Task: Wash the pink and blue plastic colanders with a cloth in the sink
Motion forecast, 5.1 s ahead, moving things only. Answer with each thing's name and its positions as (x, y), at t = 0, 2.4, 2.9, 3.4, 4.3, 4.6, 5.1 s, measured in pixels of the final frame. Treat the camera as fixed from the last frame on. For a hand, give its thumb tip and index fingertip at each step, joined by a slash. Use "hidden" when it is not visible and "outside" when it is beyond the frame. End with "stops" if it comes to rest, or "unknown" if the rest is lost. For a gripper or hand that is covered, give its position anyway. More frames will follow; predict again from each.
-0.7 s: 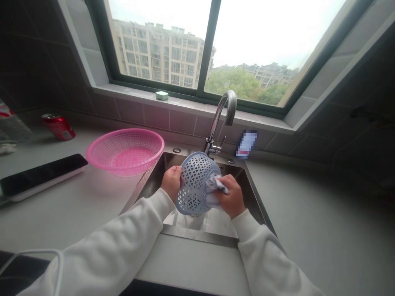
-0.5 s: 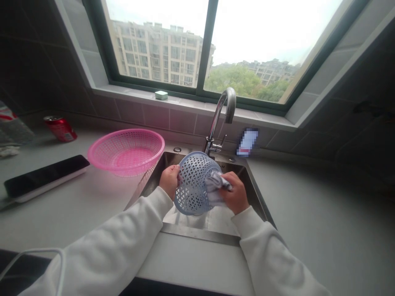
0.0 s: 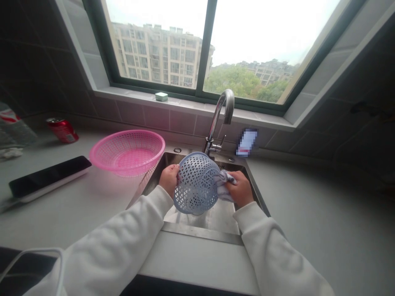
white and grey striped cloth: (225, 184) (228, 183) (224, 184) (226, 184) (210, 194) (227, 183) (225, 183)
left hand: (182, 165)/(181, 172) (172, 161)/(175, 163) unknown
right hand: (226, 182)/(222, 178) (231, 179)/(227, 175) (225, 182)/(223, 178) (228, 182)/(224, 178) (213, 194)/(209, 189) (228, 180)/(225, 176) (227, 182)/(224, 178)

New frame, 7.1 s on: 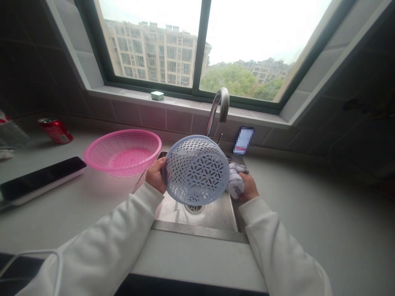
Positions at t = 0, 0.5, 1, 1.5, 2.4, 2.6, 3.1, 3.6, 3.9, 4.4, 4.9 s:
blue plastic colander: (197, 170) (193, 164) (191, 163) (194, 163) (196, 168) (196, 173) (199, 198) (195, 196) (192, 203) (205, 204) (209, 195)
white and grey striped cloth: (235, 180) (232, 179) (215, 186) (196, 199) (209, 193) (219, 185) (236, 177) (230, 180) (214, 183) (211, 180) (202, 186)
left hand: (167, 158)/(172, 158) (163, 159)/(171, 154) (164, 160)/(172, 153) (166, 161)/(175, 155) (200, 185)/(196, 189) (199, 189)/(196, 193) (195, 185)/(198, 185) (189, 185)/(194, 185) (202, 196)/(194, 196) (205, 183)/(186, 159) (190, 166)/(205, 173)

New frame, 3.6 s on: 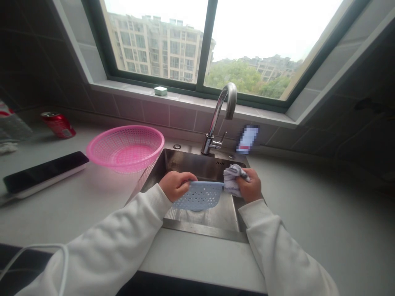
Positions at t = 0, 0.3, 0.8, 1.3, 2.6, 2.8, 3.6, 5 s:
blue plastic colander: (198, 195) (195, 201) (208, 203) (212, 195) (220, 192) (221, 190) (224, 191) (223, 193)
white and grey striped cloth: (234, 179) (217, 182) (214, 179) (205, 185) (212, 178) (211, 178) (215, 177) (219, 178)
left hand: (192, 184)/(197, 183) (205, 195)/(197, 194) (208, 182)/(190, 157) (193, 164)/(209, 171) (205, 181)/(207, 168) stops
right hand: (238, 176)/(236, 172) (222, 185)/(218, 179) (212, 185)/(210, 176) (200, 188)/(202, 178) (209, 178)/(211, 172) (206, 181)/(208, 174) (216, 174)/(218, 167) (216, 177)/(216, 170)

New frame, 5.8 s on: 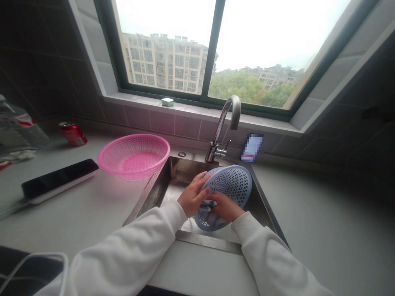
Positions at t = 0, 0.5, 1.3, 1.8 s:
white and grey striped cloth: (208, 209) (208, 214) (207, 203) (226, 184)
right hand: (209, 206)/(203, 201) (203, 209)/(199, 203) (212, 201)/(200, 192) (227, 180)/(227, 176)

